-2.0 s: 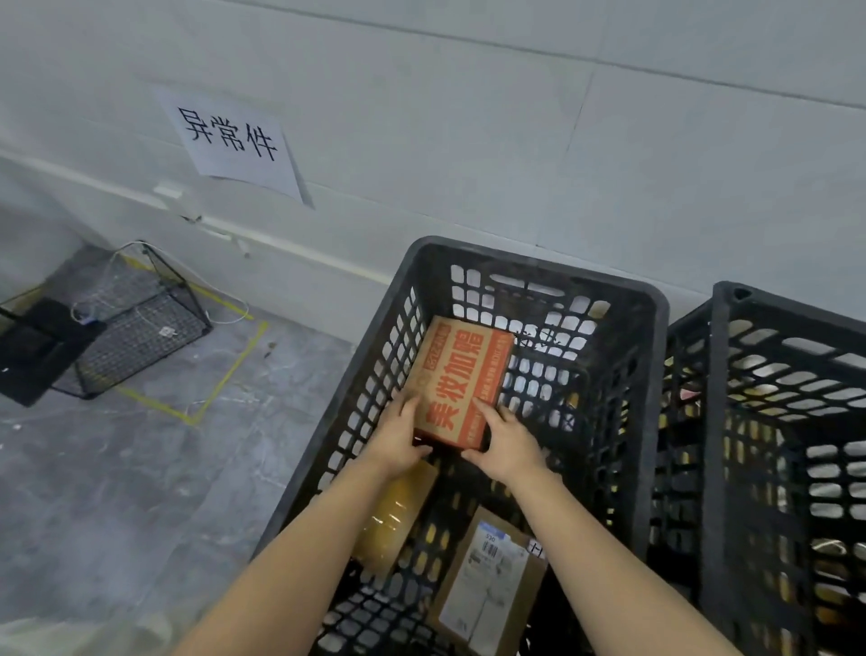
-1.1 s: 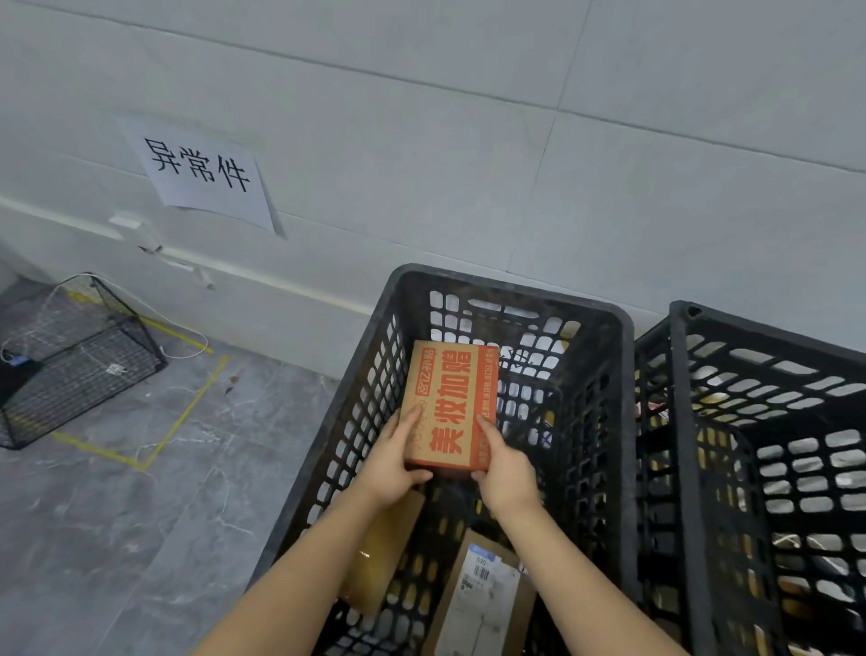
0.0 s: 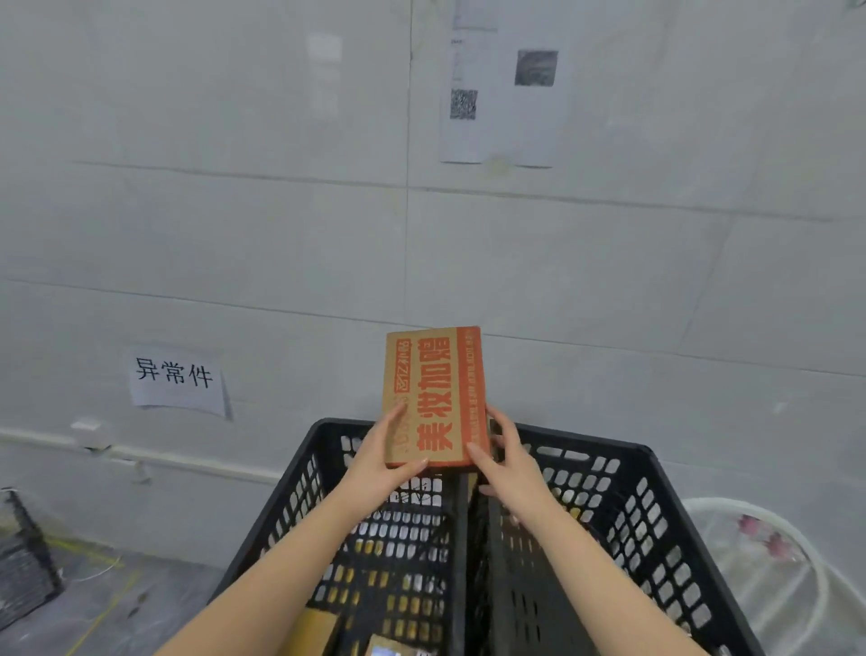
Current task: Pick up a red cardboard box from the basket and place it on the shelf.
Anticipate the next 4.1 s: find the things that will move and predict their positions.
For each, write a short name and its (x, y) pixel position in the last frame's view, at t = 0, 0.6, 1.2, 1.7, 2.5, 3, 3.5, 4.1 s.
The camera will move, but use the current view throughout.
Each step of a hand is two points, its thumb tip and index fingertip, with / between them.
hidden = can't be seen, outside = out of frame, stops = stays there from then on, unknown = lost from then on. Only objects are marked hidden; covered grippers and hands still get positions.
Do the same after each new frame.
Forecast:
red printed cardboard box: (434, 398) (474, 408) (471, 404) (449, 405) (467, 403) (485, 391) (578, 357) outside
left hand: (431, 460)/(410, 401) (493, 448)/(453, 402) (460, 434)/(460, 390) (455, 443)/(407, 375) (430, 433)/(428, 382) (457, 452)/(454, 393) (542, 428)/(542, 361) (801, 511)/(823, 434)
right hand: (462, 441)/(482, 400) (493, 459)/(516, 406) (489, 440)/(493, 402) (477, 438)/(484, 405) (489, 443)/(503, 400) (510, 451)/(520, 400) (652, 404)/(653, 370) outside

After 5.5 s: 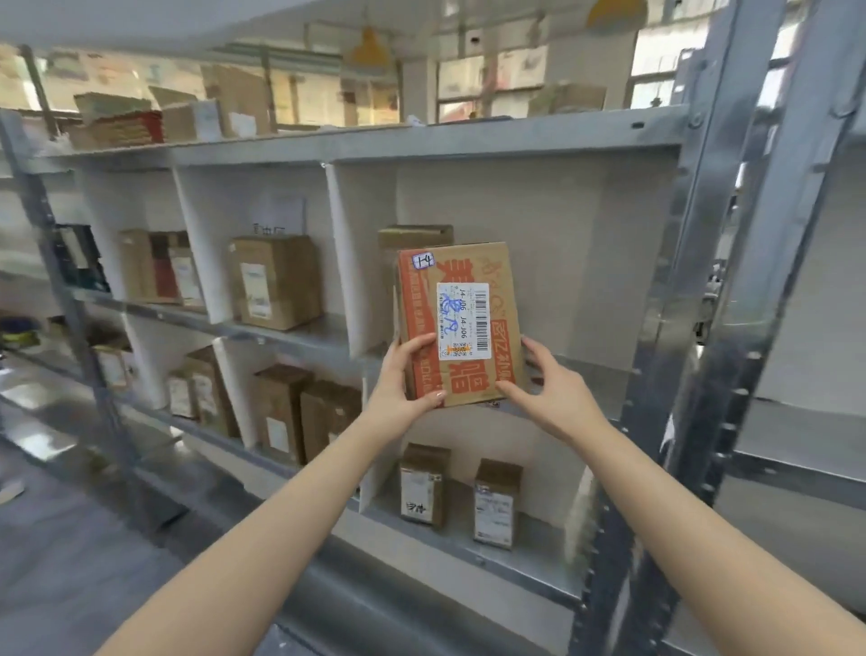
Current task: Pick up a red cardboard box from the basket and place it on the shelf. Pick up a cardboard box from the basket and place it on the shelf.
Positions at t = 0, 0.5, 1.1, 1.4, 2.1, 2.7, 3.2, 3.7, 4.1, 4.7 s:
red printed cardboard box: (460, 326) (532, 299) (508, 318) (504, 319) (499, 322) hidden hidden hidden hidden hidden
left hand: (448, 389)/(434, 334) (511, 355)/(501, 300) (477, 364)/(484, 319) (471, 367)/(477, 323) (502, 422)/(518, 390) outside unknown
right hand: (496, 382)/(521, 332) (560, 361)/(565, 309) (537, 384)/(538, 332) (535, 381)/(545, 336) (556, 425)/(573, 399) unknown

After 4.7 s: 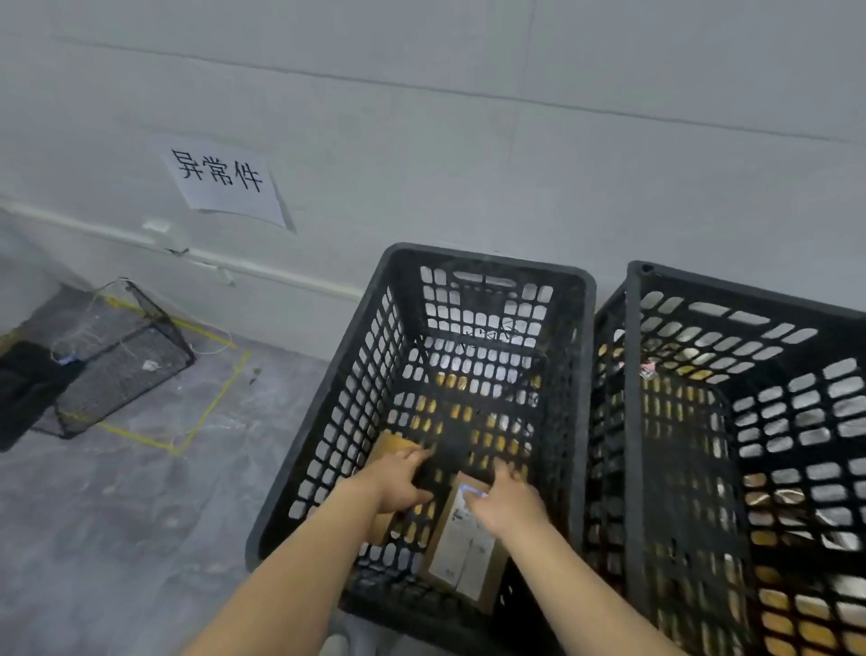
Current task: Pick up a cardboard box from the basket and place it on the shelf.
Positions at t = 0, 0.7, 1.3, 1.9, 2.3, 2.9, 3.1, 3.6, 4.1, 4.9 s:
flat brown box with white label: (467, 544) (467, 529) (499, 346) outside hidden hidden hidden hidden hidden hidden
left hand: (432, 491)/(431, 444) (449, 525)/(453, 482) (478, 348)/(462, 291) (856, 237)/outside unknown
right hand: (465, 485)/(495, 452) (480, 526)/(519, 501) (515, 357)/(561, 305) outside unknown

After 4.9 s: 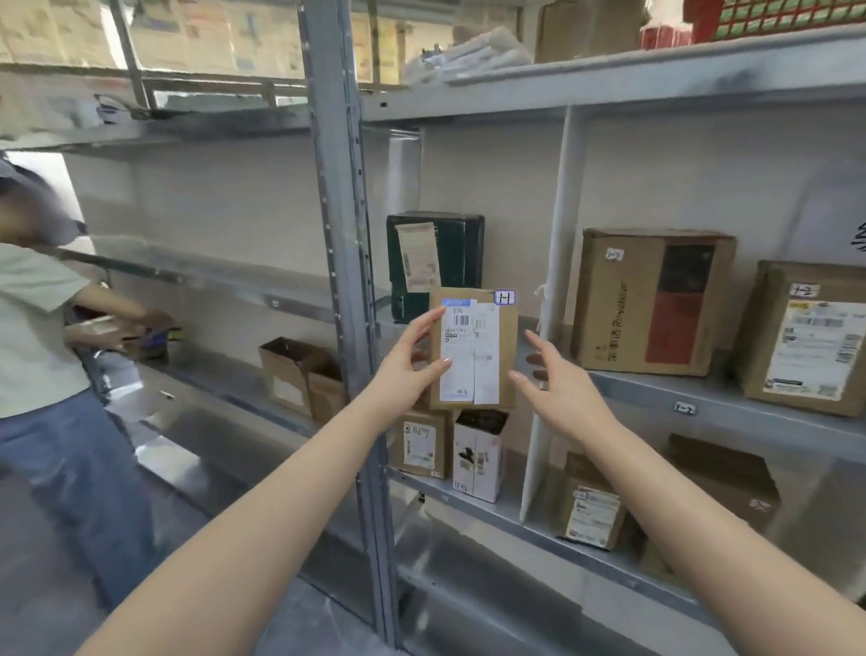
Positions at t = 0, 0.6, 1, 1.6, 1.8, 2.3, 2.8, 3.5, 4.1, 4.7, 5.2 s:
flat brown box with white label: (472, 348) (481, 303) (489, 296) (496, 296) (495, 295) (494, 298) (494, 298) hidden hidden hidden hidden
left hand: (449, 359)/(442, 307) (459, 318)/(462, 271) (466, 315)/(476, 273) (458, 334)/(477, 300) (462, 339)/(475, 301) (455, 344)/(466, 312) (503, 373)/(517, 357) outside unknown
right hand: (507, 370)/(527, 324) (496, 332)/(515, 279) (508, 328)/(513, 285) (504, 344)/(519, 298) (506, 343)/(516, 296) (493, 345)/(513, 306) (547, 391)/(585, 365) unknown

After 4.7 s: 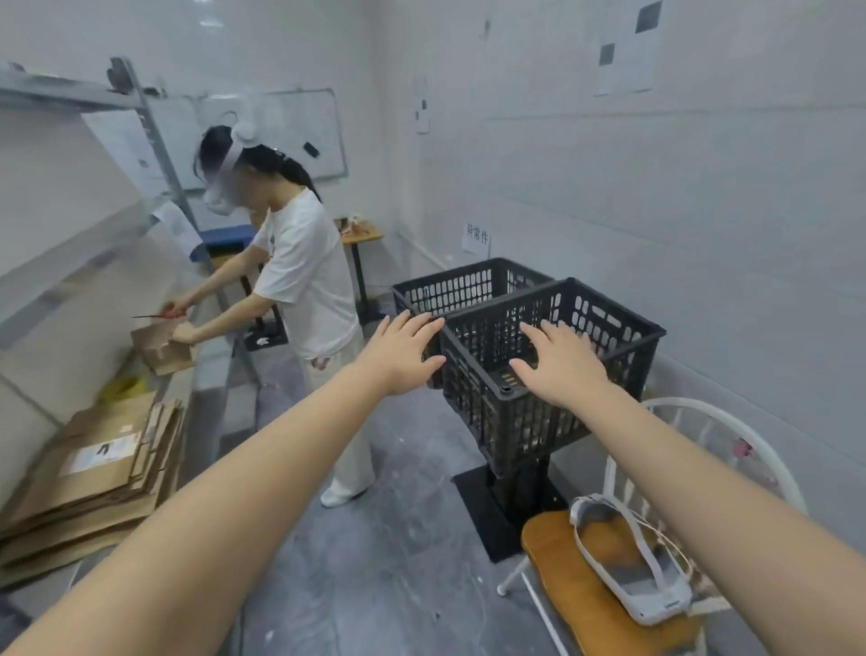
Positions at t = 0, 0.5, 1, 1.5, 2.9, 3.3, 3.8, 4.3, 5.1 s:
narrow yellow-taped cardboard box: hidden (437, 327) (437, 327) (437, 327) (466, 280) (485, 236) (531, 219) (571, 241) outside
left hand: (444, 351)/(442, 313) (403, 279)/(402, 260) (411, 285)/(415, 273) (430, 301)/(437, 293) (464, 287)/(471, 276) (489, 246)/(500, 231) (527, 216)/(540, 200) (566, 259)/(584, 225) outside
right hand: (511, 355)/(524, 320) (451, 280)/(464, 262) (439, 284)/(455, 273) (442, 301)/(457, 301) (457, 293)/(479, 287) (480, 249)/(492, 231) (527, 237)/(550, 226) (586, 278)/(615, 265) outside

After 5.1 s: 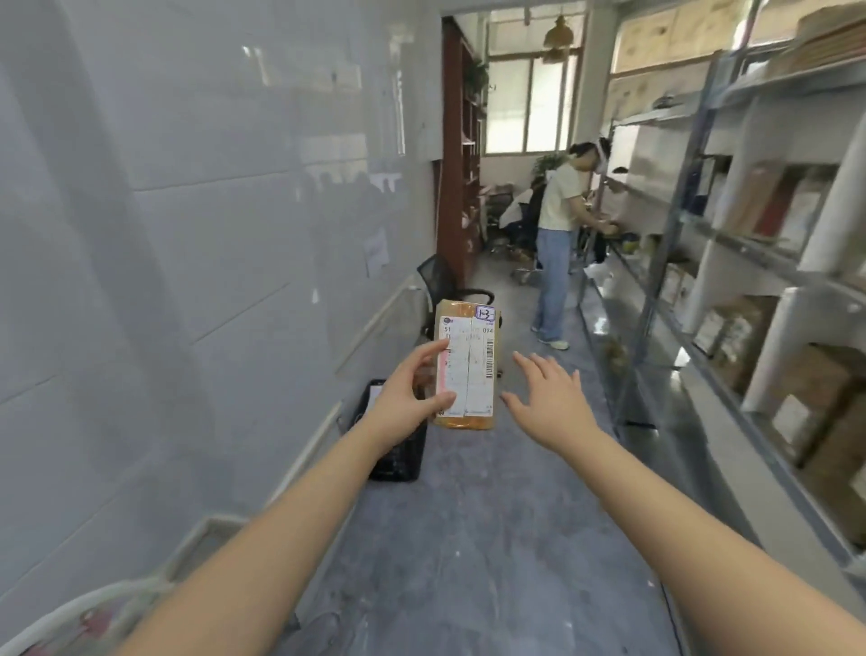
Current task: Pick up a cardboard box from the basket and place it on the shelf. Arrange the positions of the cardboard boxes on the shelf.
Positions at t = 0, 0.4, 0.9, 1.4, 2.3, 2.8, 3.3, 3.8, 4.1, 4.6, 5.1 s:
narrow yellow-taped cardboard box: (465, 365) (596, 302) (666, 273) (768, 269) outside outside outside outside stops
left hand: (456, 394)/(450, 341) (585, 323)/(586, 283) (644, 286)/(660, 255) (737, 276)/(761, 246) outside outside outside outside (848, 307)/outside (782, 284)/(825, 264) (670, 259)/(698, 241)
right hand: (504, 387)/(517, 347) (633, 321)/(649, 294) (681, 286)/(704, 271) (768, 296)/(812, 292) outside outside outside outside outside (810, 288)/outside (685, 260)/(720, 248)

